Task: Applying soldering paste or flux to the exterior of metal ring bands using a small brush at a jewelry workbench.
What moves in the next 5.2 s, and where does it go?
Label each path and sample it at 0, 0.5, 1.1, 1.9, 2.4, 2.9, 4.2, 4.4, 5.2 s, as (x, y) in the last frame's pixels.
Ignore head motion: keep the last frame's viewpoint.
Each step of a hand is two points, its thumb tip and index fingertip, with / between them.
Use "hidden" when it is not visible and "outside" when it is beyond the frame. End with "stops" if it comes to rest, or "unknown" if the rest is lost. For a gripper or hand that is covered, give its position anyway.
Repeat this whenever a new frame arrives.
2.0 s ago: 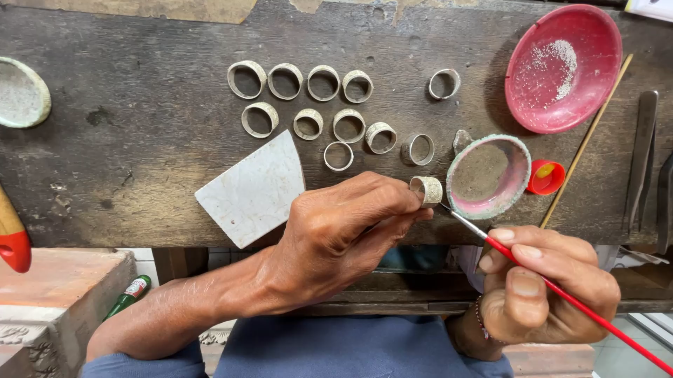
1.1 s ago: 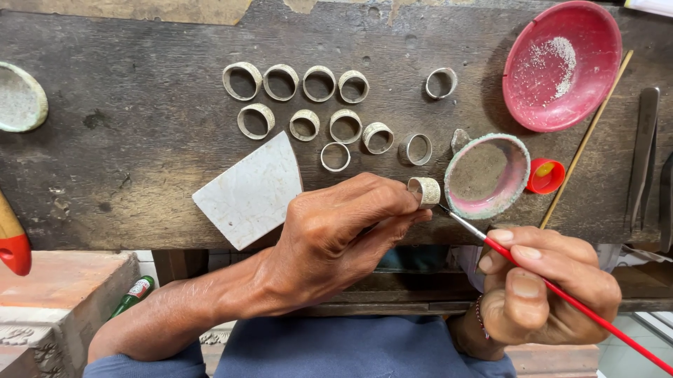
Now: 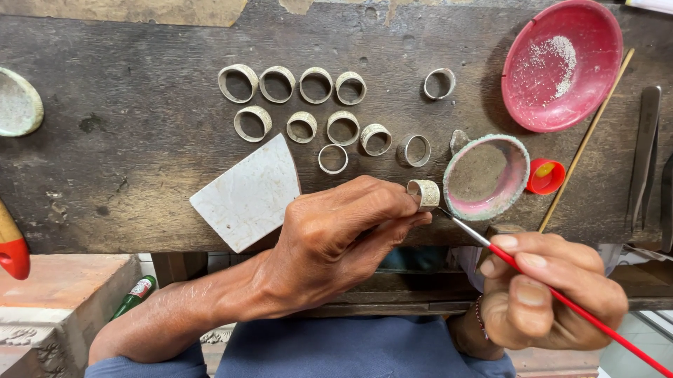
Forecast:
thin red-handled brush: (560, 297) (561, 296) (561, 296) (558, 306) stops
right hand: (535, 273)/(535, 266) (534, 272)/(539, 266) (535, 275)/(538, 265) (527, 278)/(532, 273) (520, 276)/(524, 272) (524, 284)/(528, 274) stops

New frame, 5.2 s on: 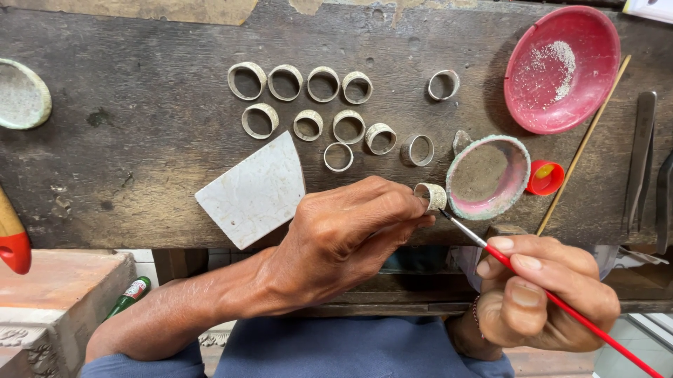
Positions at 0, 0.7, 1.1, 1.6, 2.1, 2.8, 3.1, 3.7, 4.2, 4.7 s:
wide patterned silver ring: (430, 197) (432, 198) (433, 198) (433, 198) (433, 199) (429, 196) (430, 211) (430, 213) (429, 205) (432, 202)
thin red-handled brush: (555, 300) (551, 299) (550, 299) (549, 299) (553, 300) (577, 302) (579, 301) (578, 287) (582, 257) (575, 251)
left hand: (417, 218)/(423, 218) (410, 216)/(424, 213) (412, 215)/(425, 216) (412, 215)/(425, 214) (414, 216)/(425, 215) (418, 226)/(416, 208) (403, 228)/(415, 206) (402, 229)/(415, 206) (405, 214)/(417, 196) (409, 211)/(420, 190)
right hand: (530, 276)/(532, 269) (527, 277)/(531, 274) (525, 275)/(530, 272) (526, 278)/(528, 274) (531, 282)/(536, 276) (560, 281)/(558, 272) (558, 282)/(557, 270) (556, 268)/(550, 255) (550, 231)/(548, 220) (540, 224)/(538, 215)

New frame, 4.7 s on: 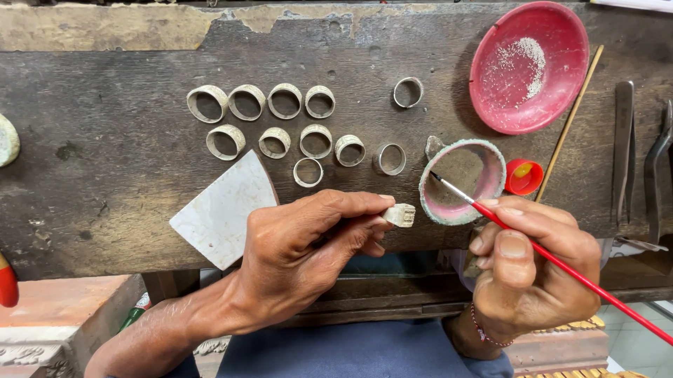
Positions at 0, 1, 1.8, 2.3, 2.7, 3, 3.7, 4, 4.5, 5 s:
thin red-handled brush: (549, 256) (540, 300) (534, 295) stops
right hand: (513, 230)/(513, 220) (514, 279)/(518, 268) (505, 273)/(507, 263) (510, 278)/(513, 269) (511, 276)/(516, 269) (512, 277)/(517, 270) stops

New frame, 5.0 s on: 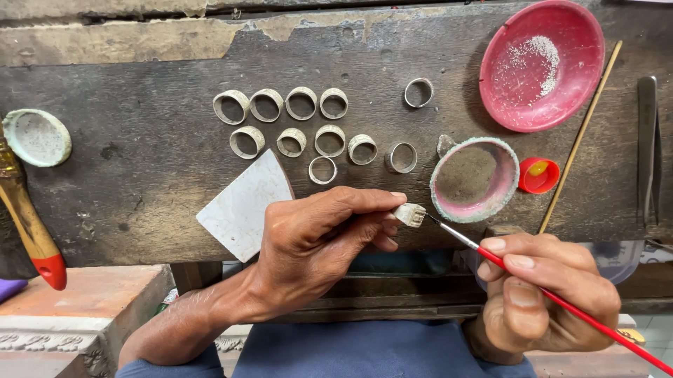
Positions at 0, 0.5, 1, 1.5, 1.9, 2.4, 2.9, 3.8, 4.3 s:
wide patterned silver ring: (410, 214) (410, 215) (407, 217) (409, 217) (417, 240) (436, 257) (436, 252) (406, 228) (403, 220)
thin red-handled brush: (546, 293) (548, 296) (545, 307) (548, 308) (537, 265) (510, 268) (506, 265) (547, 266) (566, 282)
left hand: (380, 218)/(397, 201) (383, 218)/(398, 202) (378, 218)/(396, 205) (380, 222)/(395, 210) (393, 250)/(402, 225) (412, 271)/(426, 241) (417, 268)/(431, 237) (383, 242)/(388, 220) (380, 233)/(386, 214)
right hand: (524, 277)/(529, 268) (525, 280)/(531, 268) (519, 288)/(522, 278) (522, 289)/(528, 280) (511, 249)/(514, 214) (448, 268)/(488, 237) (454, 263)/(486, 237) (499, 264)/(555, 221) (536, 258)/(554, 248)

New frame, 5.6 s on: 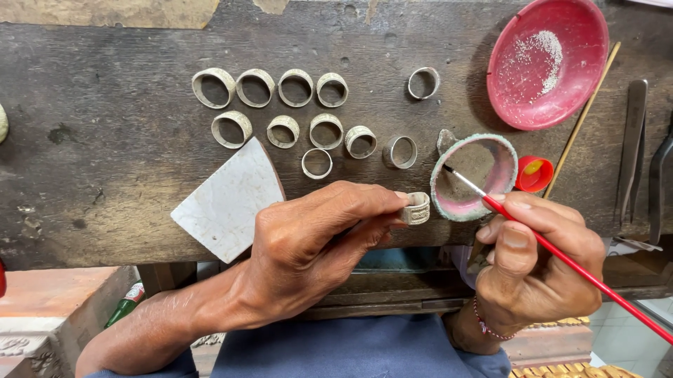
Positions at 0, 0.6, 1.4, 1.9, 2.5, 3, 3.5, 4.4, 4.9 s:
thin red-handled brush: (553, 250) (565, 300) (542, 309) (542, 307) (542, 305) (543, 306) (546, 307) (543, 307) (551, 308)
right hand: (518, 221)/(523, 210) (546, 285)/(546, 269) (510, 286)/(518, 274) (511, 285)/(518, 273) (511, 285)/(514, 269) (511, 283)/(514, 268) (518, 287)/(521, 271) (515, 288)/(520, 273) (529, 284)/(529, 275)

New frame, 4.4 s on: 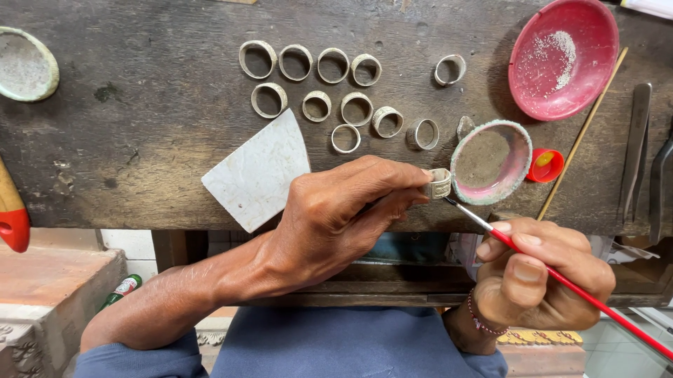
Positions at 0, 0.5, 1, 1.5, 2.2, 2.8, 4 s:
thin red-handled brush: (558, 276) (566, 278) (565, 280) (570, 281) (573, 279) (568, 277) (565, 277)

